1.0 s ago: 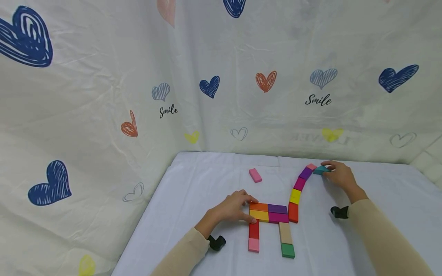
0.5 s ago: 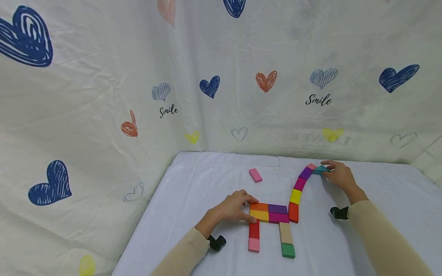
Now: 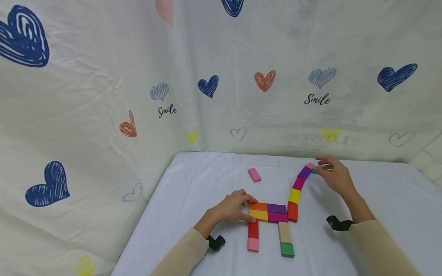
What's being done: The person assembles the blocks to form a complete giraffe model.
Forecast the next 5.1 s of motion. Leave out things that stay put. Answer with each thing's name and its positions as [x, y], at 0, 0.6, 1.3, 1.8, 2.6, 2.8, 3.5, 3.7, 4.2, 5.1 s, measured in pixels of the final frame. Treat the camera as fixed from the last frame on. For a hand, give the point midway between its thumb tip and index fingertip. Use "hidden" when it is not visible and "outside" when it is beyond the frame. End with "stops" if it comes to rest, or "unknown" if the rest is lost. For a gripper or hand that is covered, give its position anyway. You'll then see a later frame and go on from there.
pink rectangular block: [255, 175] [255, 175] [255, 175] [255, 175] [255, 175] [255, 175] [247, 184] [243, 189] [238, 199] [236, 207]
left hand: [263, 213] [263, 214] [263, 213] [257, 192] [259, 175] [260, 175] [250, 184] [247, 191] [240, 203] [240, 211]
right hand: [321, 164] [289, 203] [285, 213] stops

